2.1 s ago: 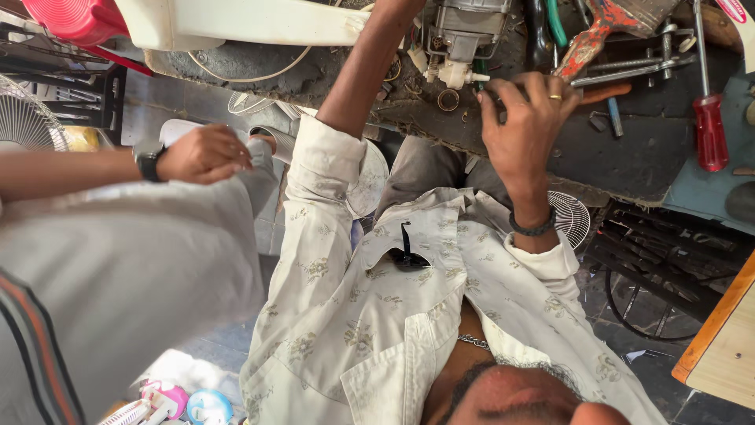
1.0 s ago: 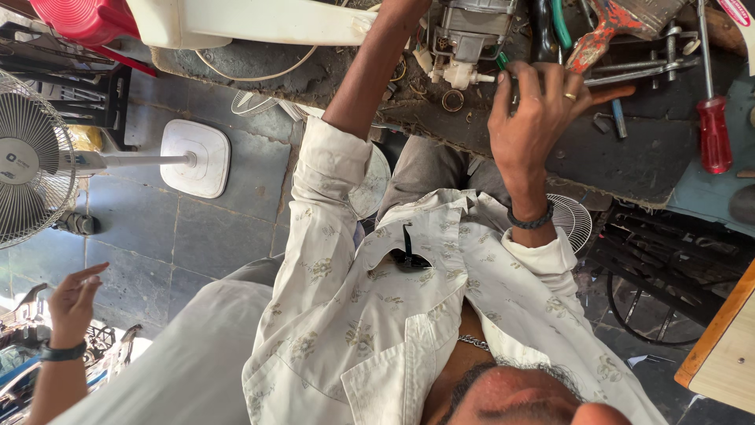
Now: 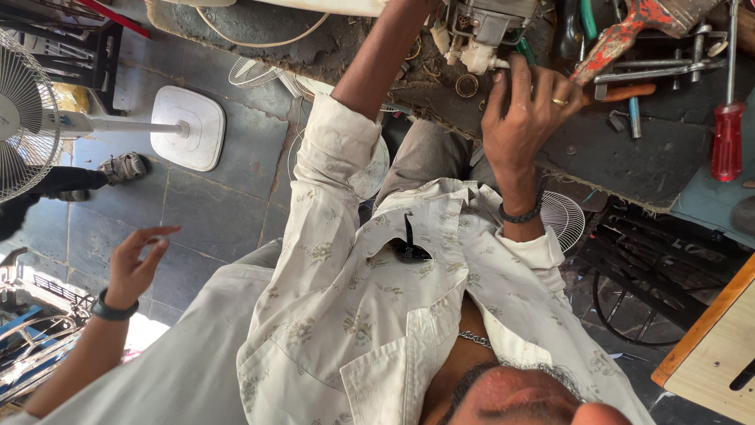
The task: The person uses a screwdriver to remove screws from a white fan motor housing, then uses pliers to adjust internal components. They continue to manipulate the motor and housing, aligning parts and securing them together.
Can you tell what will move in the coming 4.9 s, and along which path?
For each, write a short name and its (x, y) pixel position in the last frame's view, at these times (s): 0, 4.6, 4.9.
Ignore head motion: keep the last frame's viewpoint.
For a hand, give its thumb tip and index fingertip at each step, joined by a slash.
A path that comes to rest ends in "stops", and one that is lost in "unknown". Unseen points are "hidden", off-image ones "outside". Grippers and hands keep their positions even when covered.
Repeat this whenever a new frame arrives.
left hand: (165, 240)/(168, 232) outside outside
right hand: (502, 77)/(516, 56) outside outside

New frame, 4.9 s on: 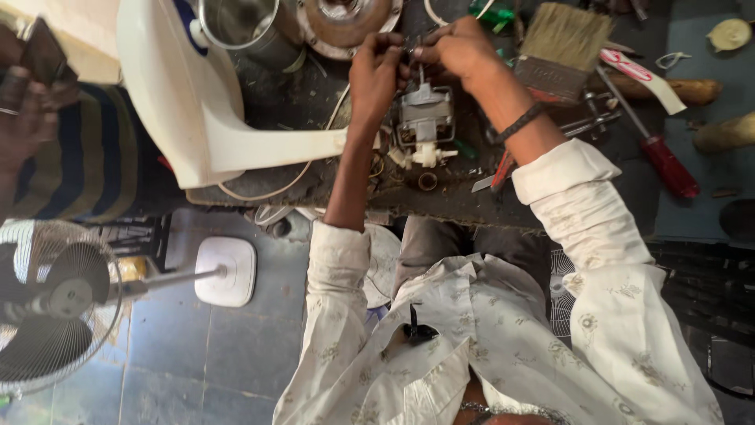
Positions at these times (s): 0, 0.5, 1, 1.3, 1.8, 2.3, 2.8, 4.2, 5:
right hand: (420, 50)/(424, 45) (420, 54)/(423, 49) (417, 52)/(418, 49) (418, 48)/(418, 50) (418, 49)/(415, 50) (418, 49)/(417, 47) (416, 49)/(414, 49) (411, 51)/(407, 52) (408, 59)/(416, 53)

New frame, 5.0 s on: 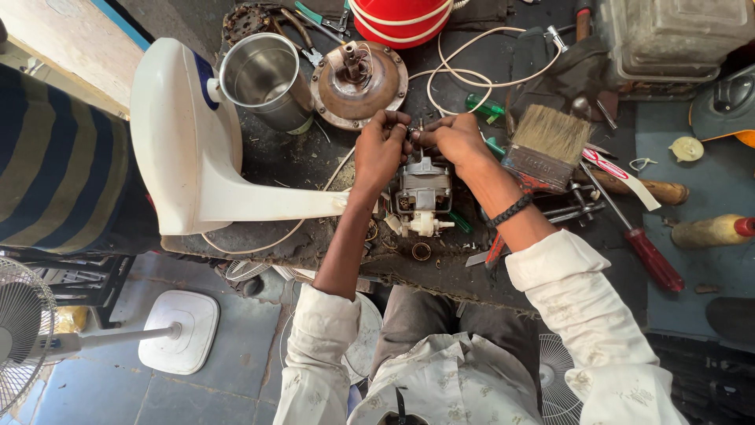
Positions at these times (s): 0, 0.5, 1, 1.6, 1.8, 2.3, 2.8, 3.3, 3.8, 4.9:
metal fan motor: (425, 190) (425, 187) (426, 191) (428, 190) (426, 193) (427, 190) (427, 189) (422, 201) (424, 202) (427, 212)
left hand: (403, 126)/(406, 123) (404, 125)/(407, 121) (404, 127)/(407, 124) (407, 127)/(410, 123) (406, 125)/(410, 123) (403, 128)/(408, 124) (405, 127)/(409, 124) (407, 133)/(410, 129) (407, 134)/(411, 131) (441, 161)/(422, 163)
right hand: (418, 137)/(425, 134) (422, 134)/(422, 134) (421, 133)/(415, 135) (424, 134)/(417, 134) (422, 134)/(422, 135) (424, 136)/(419, 136) (420, 135)/(426, 134) (420, 139)/(426, 138) (423, 141)/(419, 142) (457, 244)/(470, 233)

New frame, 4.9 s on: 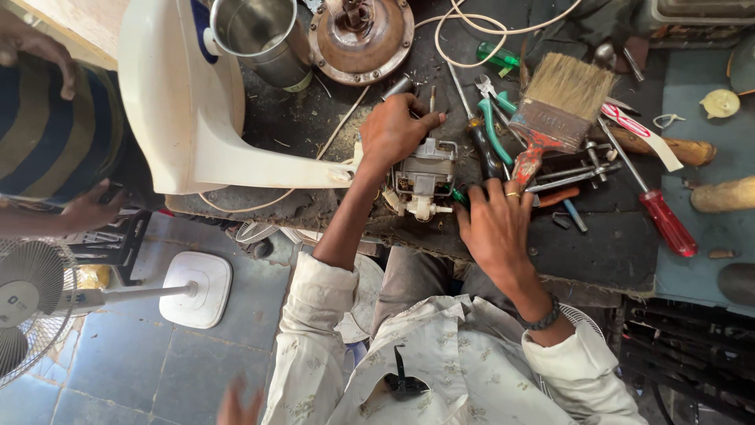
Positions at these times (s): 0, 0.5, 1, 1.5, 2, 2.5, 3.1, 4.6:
small green-handled screwdriver: (459, 196) (459, 198) (467, 211) (538, 174) (573, 190) (471, 207) (455, 232) (479, 217)
left hand: (443, 117)/(423, 120) (436, 110)/(428, 111) (427, 113)/(418, 111) (421, 110)/(415, 108) (405, 92)/(411, 86) (412, 93)/(415, 90) (416, 91)/(416, 89) (426, 90)/(422, 88)
right hand: (457, 207)/(472, 196) (456, 208)/(476, 199) (476, 216)/(490, 210) (551, 200)/(569, 195) (556, 226)/(594, 228) (466, 227)/(485, 228) (442, 253)/(461, 263) (447, 243)/(467, 254)

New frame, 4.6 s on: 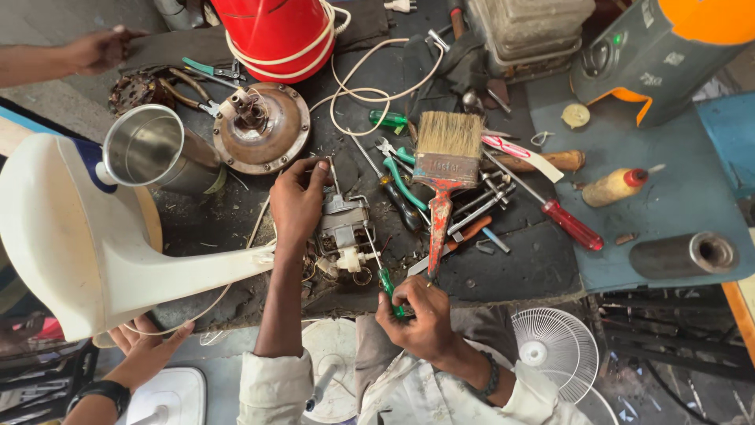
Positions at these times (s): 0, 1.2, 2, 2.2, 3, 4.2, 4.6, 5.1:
metal fan motor: (343, 227) (341, 233) (350, 239) (348, 238) (348, 240) (346, 239) (347, 236) (352, 240)
small green-handled screwdriver: (383, 274) (371, 252) (377, 253) (376, 256) (375, 255) (416, 261) (383, 217) (385, 210)
left hand: (323, 165)/(321, 162) (359, 185)/(344, 191) (365, 189)/(348, 201) (362, 192)/(348, 197) (357, 197)/(350, 204) stops
right hand: (380, 297)/(400, 303) (367, 286)/(376, 252) (375, 285)/(381, 254) (375, 286)/(380, 258) (372, 288)/(377, 259) (407, 267)/(408, 243) (385, 238)/(385, 212) (388, 239)/(387, 212)

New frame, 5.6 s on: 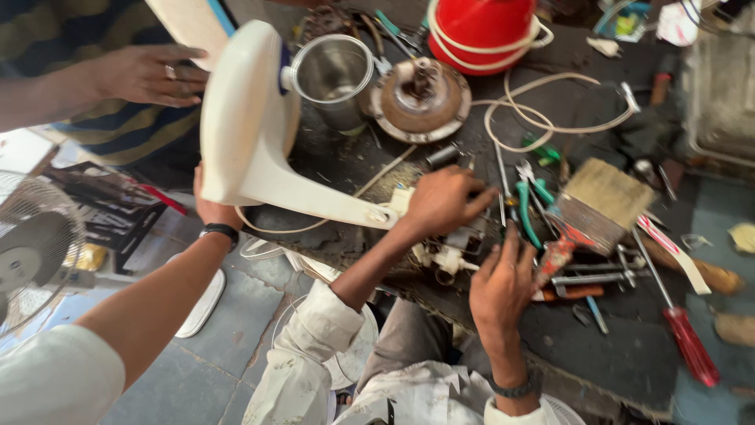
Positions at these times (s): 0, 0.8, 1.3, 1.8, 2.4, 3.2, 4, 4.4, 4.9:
small green-handled screwdriver: (504, 224) (499, 230) (498, 237) (539, 248) (526, 244) (473, 273) stops
wide paintbrush with red handle: (586, 224) (586, 224) (586, 224) (586, 224) (586, 224) (585, 222) (577, 225) (562, 220) (567, 219)
left hand: (496, 196)/(481, 194) (476, 176)/(456, 181) (474, 172)/(474, 181) (478, 176)/(458, 177) (475, 172)/(472, 180) (484, 180)/(463, 188) (480, 180)/(455, 186) (477, 183)/(457, 185) (477, 180)/(455, 191)
right hand: (497, 249)/(511, 222) (491, 262)/(501, 233) (494, 264)/(502, 239) (535, 271)/(548, 254) (518, 263)/(526, 245) (536, 267)/(530, 252) (528, 316)/(531, 304) (531, 312)/(532, 297) (503, 299)/(509, 290)

